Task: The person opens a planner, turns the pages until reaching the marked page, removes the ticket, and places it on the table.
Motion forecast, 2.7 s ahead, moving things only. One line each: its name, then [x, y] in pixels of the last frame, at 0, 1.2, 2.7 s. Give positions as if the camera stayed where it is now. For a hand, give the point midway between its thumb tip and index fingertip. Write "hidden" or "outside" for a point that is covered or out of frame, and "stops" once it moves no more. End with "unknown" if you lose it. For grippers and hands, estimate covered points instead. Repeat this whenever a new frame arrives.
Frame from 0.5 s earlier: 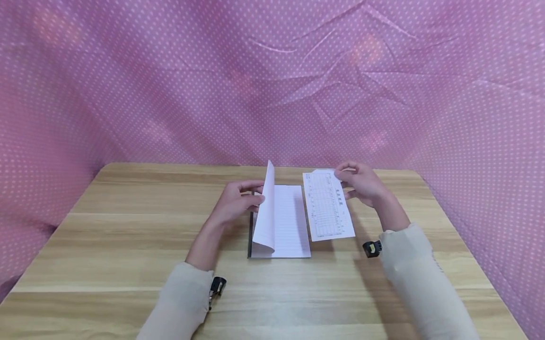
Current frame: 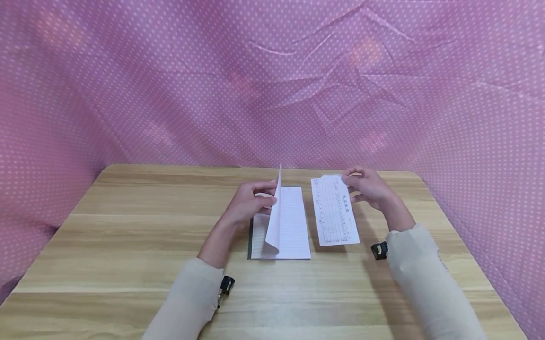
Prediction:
left hand: [273, 193] [292, 203] [300, 216]
right hand: [338, 178] [344, 188] [341, 194]

